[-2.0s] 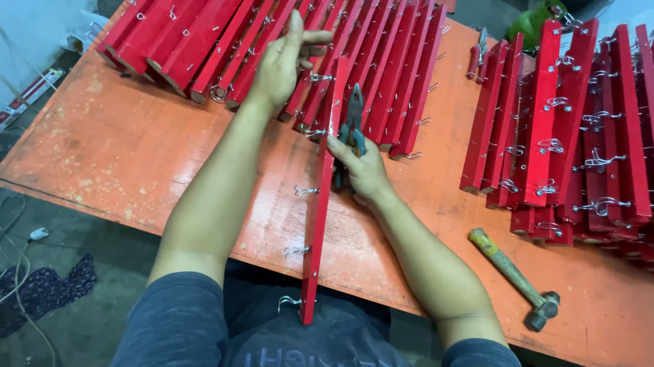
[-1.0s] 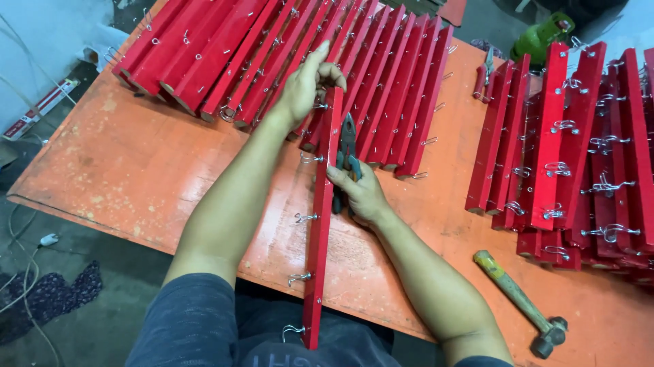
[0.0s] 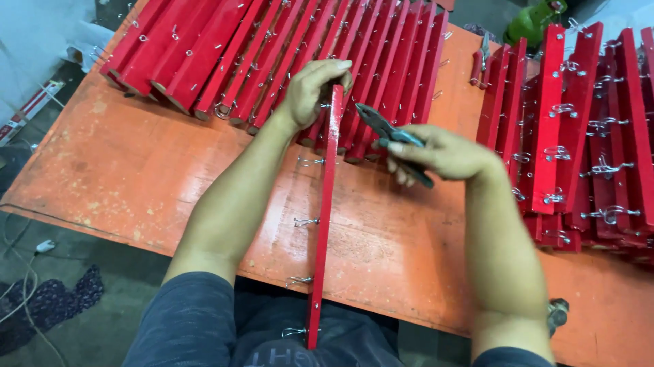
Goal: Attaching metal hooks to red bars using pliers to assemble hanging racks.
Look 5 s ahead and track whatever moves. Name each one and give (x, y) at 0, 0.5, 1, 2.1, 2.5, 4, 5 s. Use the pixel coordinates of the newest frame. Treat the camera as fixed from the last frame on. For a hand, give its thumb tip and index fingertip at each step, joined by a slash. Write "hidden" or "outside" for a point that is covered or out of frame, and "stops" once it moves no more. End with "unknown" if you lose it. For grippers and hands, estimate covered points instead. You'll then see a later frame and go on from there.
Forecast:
red wooden bar with metal hooks: (325, 217) (327, 222) (328, 225) (322, 218) (322, 208) (345, 184) (340, 191)
teal-handled pliers: (393, 139) (388, 137) (392, 139) (348, 159) (344, 163) (375, 141) (370, 145)
left hand: (343, 63)/(343, 92) (352, 72)/(345, 96) (358, 82)/(350, 100) (346, 73)/(342, 90) (320, 36)/(343, 66) (358, 76)/(375, 89) (353, 90)/(367, 78)
right hand: (394, 151)/(381, 153) (391, 137)/(381, 149) (393, 139)/(384, 151) (356, 135)/(346, 177) (332, 163)/(334, 175) (355, 145)/(356, 144) (344, 151)/(349, 146)

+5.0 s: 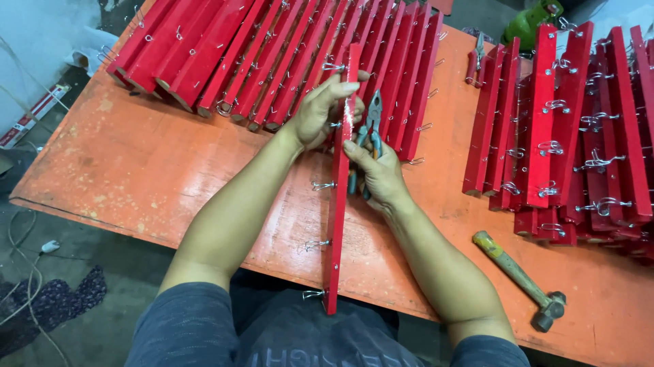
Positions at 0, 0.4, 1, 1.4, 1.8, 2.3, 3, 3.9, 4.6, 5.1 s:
red wooden bar with metal hooks: (340, 183) (330, 187) (330, 190) (328, 188) (327, 185) (325, 179) (401, 150) (497, 52) (382, 113) (377, 115)
teal-handled pliers: (369, 139) (386, 152) (381, 161) (379, 162) (349, 179) (346, 172) (406, 125) (430, 120) (396, 123) (393, 122)
left hand: (352, 85)/(366, 74) (345, 103)/(356, 85) (348, 106)/(359, 93) (343, 101)/(349, 95) (340, 97)/(348, 90) (321, 64)/(347, 84) (331, 65)/(333, 57) (381, 141)/(370, 109) (356, 97)/(362, 98) (360, 118)/(355, 118)
right hand: (344, 145)/(349, 141) (378, 159)/(376, 166) (380, 161)/(367, 166) (375, 153)/(371, 174) (349, 163)/(334, 190) (338, 172)/(337, 182) (408, 124)/(383, 130) (449, 105)/(416, 113) (373, 131)/(383, 131) (366, 134)/(377, 134)

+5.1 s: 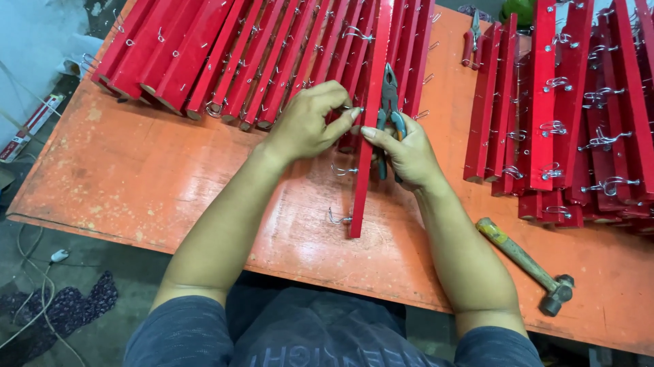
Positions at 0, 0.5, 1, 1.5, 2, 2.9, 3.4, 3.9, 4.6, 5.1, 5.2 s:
red wooden bar with metal hooks: (372, 108) (374, 107) (374, 107) (362, 114) (359, 116) (366, 120) (362, 122) (363, 126) (359, 123) (353, 117) (351, 116)
teal-handled pliers: (389, 114) (395, 113) (393, 111) (391, 114) (387, 114) (398, 112) (417, 125) (420, 154) (416, 147) (377, 172) (377, 168)
left hand: (354, 113)/(349, 113) (358, 114)/(352, 116) (347, 96)/(347, 83) (356, 103)/(371, 90) (372, 125)/(370, 100) (389, 140)/(383, 107) (380, 134)/(375, 110) (379, 140)/(377, 116) (374, 137)/(372, 113) (370, 130)/(365, 103) (369, 128)/(364, 101)
right hand: (362, 128)/(374, 128) (369, 123)/(380, 127) (363, 123)/(375, 123) (352, 140)/(365, 124) (348, 144)/(362, 125) (355, 150)/(367, 127) (412, 150)/(414, 152) (423, 160)/(422, 178) (410, 141)/(429, 167) (379, 152)/(364, 181) (369, 162)/(367, 184)

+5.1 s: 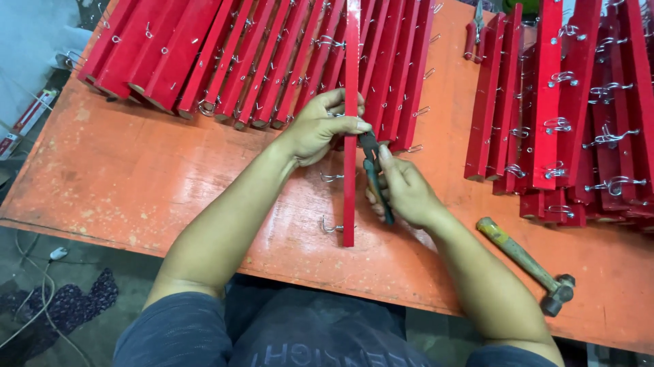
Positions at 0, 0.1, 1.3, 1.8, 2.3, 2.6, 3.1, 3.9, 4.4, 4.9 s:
red wooden bar with metal hooks: (350, 114) (349, 113) (355, 143) (348, 152) (350, 148) (351, 148) (345, 150) (332, 164) stops
teal-handled pliers: (375, 171) (375, 167) (374, 95) (364, 98) (370, 94) (374, 94) (368, 96) (358, 104) stops
left hand: (367, 128)/(363, 99) (367, 125)/(362, 98) (326, 71)/(325, 65) (329, 87)/(320, 97) (331, 94)/(320, 97) (335, 93)/(323, 99) (321, 69)/(328, 70) (341, 102)/(343, 84) (340, 109)/(338, 90) (328, 77)/(340, 82)
right hand: (377, 150)/(361, 180) (367, 161)/(364, 183) (354, 108)/(369, 111) (342, 121)/(339, 104) (344, 111)/(356, 109) (344, 110)/(354, 99) (333, 110)/(344, 97) (327, 128)/(339, 106) (325, 131)/(340, 107) (321, 131)/(336, 102)

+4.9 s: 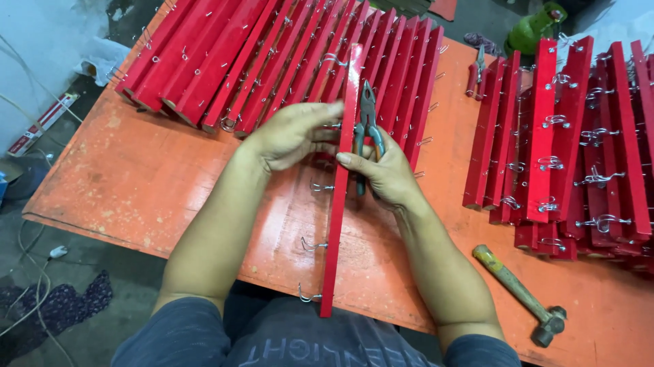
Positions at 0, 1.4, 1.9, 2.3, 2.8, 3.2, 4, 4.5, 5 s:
red wooden bar with metal hooks: (340, 187) (336, 195) (336, 192) (334, 192) (329, 181) (338, 168) (333, 176) (337, 176) (324, 183)
teal-handled pliers: (366, 129) (396, 163) (401, 159) (371, 183) (355, 172) (355, 167) (356, 174) (359, 173) (349, 178)
left hand: (343, 106)/(353, 111) (358, 147)/(358, 123) (358, 148)/(359, 123) (355, 144)/(355, 123) (349, 122)/(346, 113) (332, 91)/(331, 89) (279, 63)/(291, 58) (289, 64)/(297, 58) (272, 57)/(291, 58)
right hand: (333, 153)/(348, 128) (401, 167)/(384, 162) (397, 156)/(395, 177) (368, 158)/(359, 197) (345, 166)/(340, 186) (335, 191)/(343, 177) (334, 200)/(341, 185) (337, 198)/(341, 184) (325, 206)/(334, 187)

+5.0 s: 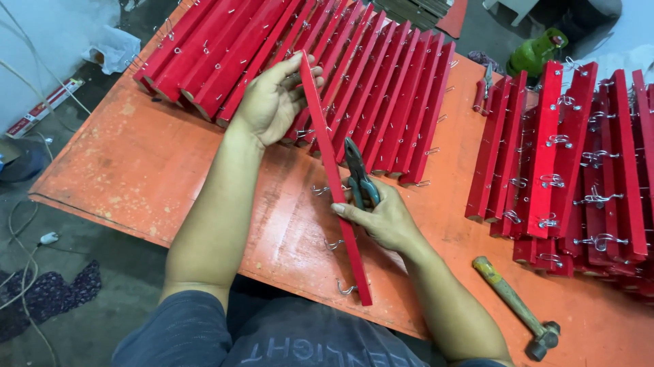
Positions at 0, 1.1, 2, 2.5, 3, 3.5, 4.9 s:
red wooden bar with metal hooks: (335, 185) (332, 195) (334, 202) (332, 201) (336, 200) (353, 165) (285, 47)
teal-handled pliers: (360, 181) (353, 186) (372, 105) (356, 131) (356, 154) (368, 147) (341, 156)
left hand: (296, 58)/(313, 60) (320, 91)/(316, 73) (325, 101)/(326, 81) (321, 101)/(322, 81) (326, 92)/(326, 79) (309, 70)/(313, 55) (280, 67)/(258, 62)
right hand: (335, 208)/(344, 190) (337, 220)/(343, 199) (371, 106)/(364, 114) (357, 110)/(354, 142) (348, 144)/(345, 161) (355, 185)/(382, 169) (357, 158)/(350, 142)

